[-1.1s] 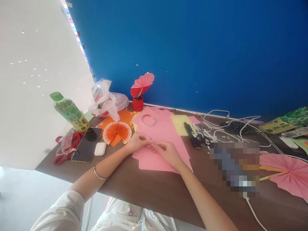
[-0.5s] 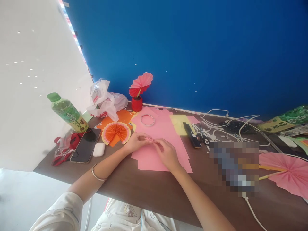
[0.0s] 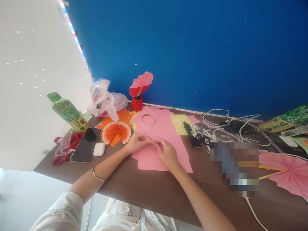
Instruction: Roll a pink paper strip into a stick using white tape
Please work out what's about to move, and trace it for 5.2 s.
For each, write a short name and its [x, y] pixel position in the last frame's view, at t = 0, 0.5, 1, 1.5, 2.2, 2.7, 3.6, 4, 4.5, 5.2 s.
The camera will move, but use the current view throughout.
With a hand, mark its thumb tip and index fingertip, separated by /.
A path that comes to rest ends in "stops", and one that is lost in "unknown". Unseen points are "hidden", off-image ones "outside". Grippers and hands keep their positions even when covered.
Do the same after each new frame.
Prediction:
left hand: [152, 142]/[151, 142] [151, 141]/[149, 143] [149, 135]/[147, 137] [152, 140]/[149, 138] [152, 139]/[150, 137] [149, 136]/[147, 134] [152, 139]/[151, 137] [153, 140]/[151, 138] [151, 137]/[149, 134] [151, 137]/[151, 133]

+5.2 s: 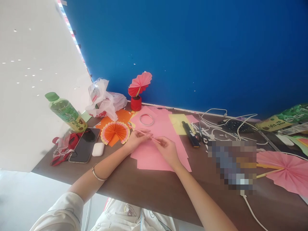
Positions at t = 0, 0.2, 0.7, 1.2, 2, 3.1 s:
rolled pink paper strip: [150, 136] [149, 136] [150, 136] [150, 138] [153, 140] [180, 138]
left hand: [150, 136]/[150, 132] [151, 138]/[149, 134] [147, 131]/[149, 131] [144, 129]/[150, 130] [148, 133]/[151, 134] [129, 120]/[137, 120]
right hand: [155, 141]/[154, 140] [155, 141]/[154, 141] [156, 143]/[154, 141] [157, 141]/[156, 146] [158, 140]/[157, 143] [178, 133]/[175, 132]

